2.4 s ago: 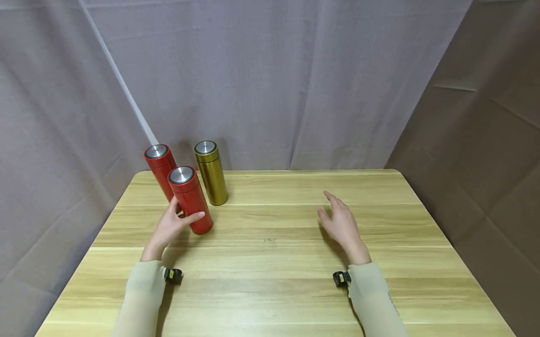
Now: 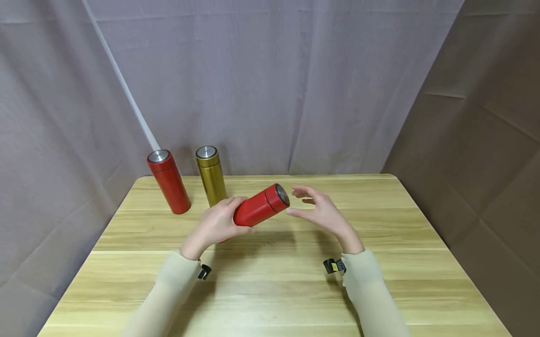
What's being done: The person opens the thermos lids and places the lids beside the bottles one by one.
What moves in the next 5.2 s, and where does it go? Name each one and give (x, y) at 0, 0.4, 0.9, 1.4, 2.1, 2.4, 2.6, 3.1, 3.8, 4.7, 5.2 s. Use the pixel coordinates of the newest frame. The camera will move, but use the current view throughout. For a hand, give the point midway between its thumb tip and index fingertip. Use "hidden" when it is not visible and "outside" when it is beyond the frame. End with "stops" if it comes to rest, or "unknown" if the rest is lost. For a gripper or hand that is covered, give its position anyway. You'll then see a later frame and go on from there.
red thermos bottle: (250, 213) (254, 222) (250, 230) (252, 234) (252, 221) (250, 224) (247, 228) (248, 220) (245, 221) stops
red thermos lid: (278, 198) (284, 203) (283, 208) (289, 211) (286, 209) (285, 211) (284, 213) (283, 209) (284, 214) (285, 219) (286, 220)
left hand: (262, 214) (268, 222) (269, 229) (272, 232) (264, 221) (264, 224) (266, 227) (261, 220) stops
right hand: (299, 199) (289, 201) (287, 209) (290, 210) (293, 200) (290, 208) (291, 211) (290, 202) (291, 212) stops

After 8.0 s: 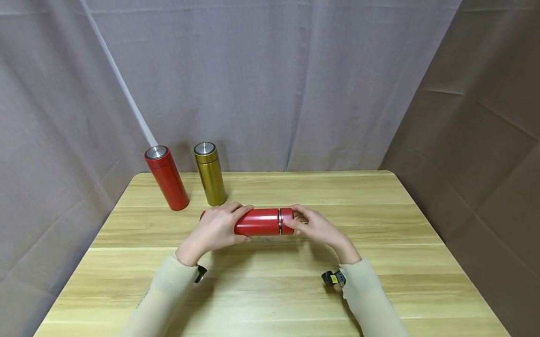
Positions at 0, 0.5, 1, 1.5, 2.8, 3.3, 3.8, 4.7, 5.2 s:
red thermos lid: (288, 221) (286, 218) (287, 217) (287, 218) (287, 216) (286, 215) (287, 213) (288, 212) (293, 208)

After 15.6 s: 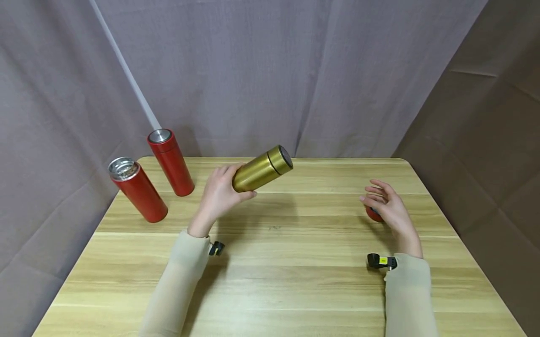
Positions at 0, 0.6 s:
gold thermos bottle: (252, 175) (263, 192)
gold thermos lid: (281, 159) (293, 179)
left hand: (260, 179) (269, 196)
right hand: (374, 187) (327, 190)

